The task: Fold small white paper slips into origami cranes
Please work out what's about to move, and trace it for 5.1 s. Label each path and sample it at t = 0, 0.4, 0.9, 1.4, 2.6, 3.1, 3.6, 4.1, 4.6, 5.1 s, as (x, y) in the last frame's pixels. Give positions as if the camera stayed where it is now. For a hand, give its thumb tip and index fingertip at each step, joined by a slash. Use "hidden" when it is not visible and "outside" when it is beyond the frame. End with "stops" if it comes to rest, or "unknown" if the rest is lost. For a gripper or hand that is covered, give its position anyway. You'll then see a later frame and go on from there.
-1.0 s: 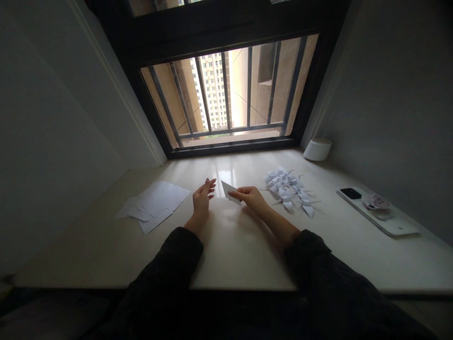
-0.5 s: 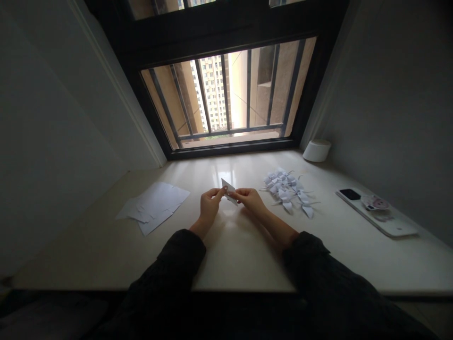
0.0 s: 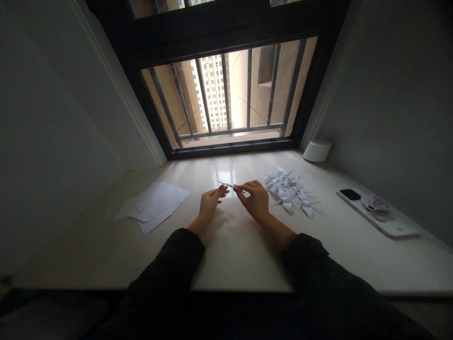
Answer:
left hand: (224, 186)/(228, 189) (223, 186)/(225, 189) (224, 186)/(227, 189) (224, 187)/(228, 190) (221, 185)/(223, 188) (219, 184)/(223, 184) (228, 189)/(224, 178) (228, 189)/(224, 179) (236, 198)/(236, 190) (233, 196)/(232, 185)
right hand: (237, 189)/(234, 187) (229, 195)/(231, 181) (231, 193)/(230, 189) (234, 187)/(230, 193) (230, 193)/(232, 184) (231, 192)/(229, 191) (230, 194)/(231, 194) (232, 191)/(233, 190) (239, 193)/(232, 185) (239, 191)/(234, 187)

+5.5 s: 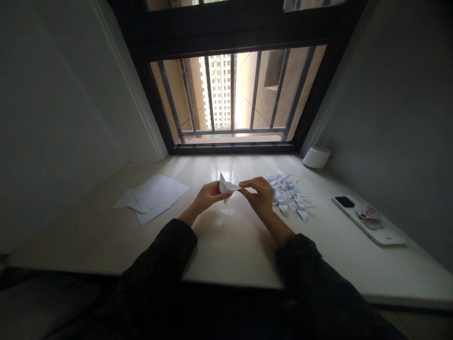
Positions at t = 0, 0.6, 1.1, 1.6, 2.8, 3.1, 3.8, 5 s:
left hand: (231, 196)/(232, 186) (227, 192)/(227, 181) (227, 191)/(227, 181) (227, 191)/(225, 181) (227, 190)/(227, 177) (229, 191)/(228, 179) (228, 192)/(229, 182) (230, 194)/(233, 191)
right hand: (238, 187)/(239, 186) (237, 187)/(236, 181) (233, 190)/(233, 184) (233, 190)/(233, 187) (230, 191)/(229, 182) (230, 190)/(231, 183) (233, 188)/(232, 185) (233, 187)/(233, 184)

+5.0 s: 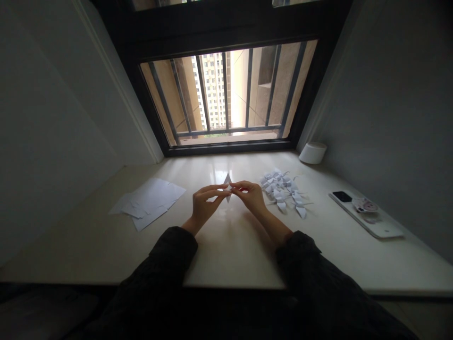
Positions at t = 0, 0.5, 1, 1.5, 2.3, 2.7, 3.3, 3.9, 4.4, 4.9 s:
left hand: (228, 196)/(230, 193) (225, 189)/(223, 179) (224, 189)/(225, 185) (224, 189)/(226, 185) (224, 190)/(226, 186) (224, 190)/(225, 185) (226, 192)/(225, 183) (225, 191)/(224, 186) (226, 190)/(225, 186) (227, 190)/(228, 189)

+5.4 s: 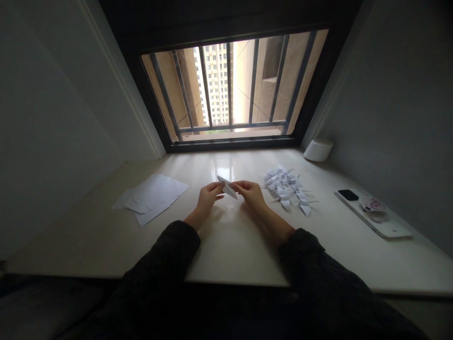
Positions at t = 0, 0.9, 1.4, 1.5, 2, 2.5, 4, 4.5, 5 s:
right hand: (232, 185)/(230, 185) (229, 187)/(228, 190) (226, 190)/(228, 196) (226, 192)/(231, 200) (226, 192)/(229, 200) (225, 193)/(225, 198) (222, 194)/(223, 200) (228, 186)/(228, 195) (223, 193)/(225, 201)

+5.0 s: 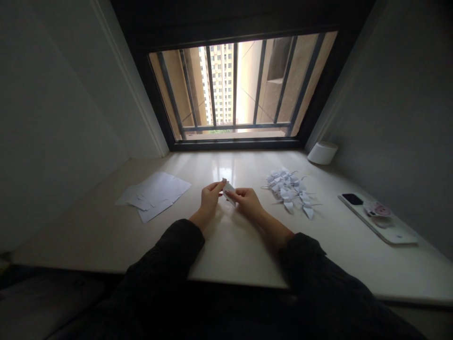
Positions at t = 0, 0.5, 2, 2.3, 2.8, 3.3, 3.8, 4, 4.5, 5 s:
partly folded white origami paper: (229, 190) (230, 190) (238, 186) (239, 187) (239, 185) (239, 186) (242, 182) (239, 183) (235, 183) (234, 183)
left hand: (226, 181)/(228, 184) (231, 184)/(232, 183) (233, 188)/(233, 192) (233, 189)/(233, 194) (232, 187)/(228, 194) (233, 188)/(227, 195) (230, 184)/(229, 182) (237, 190)/(236, 181) (230, 185)/(231, 179) (233, 187)/(233, 182)
right hand: (227, 192)/(229, 200) (233, 187)/(232, 190) (243, 182)/(242, 177) (244, 181)/(244, 176) (245, 180)/(244, 175) (245, 180)/(245, 175) (250, 177)/(250, 172) (245, 178)/(244, 174) (236, 188)/(234, 177) (236, 185)/(235, 180)

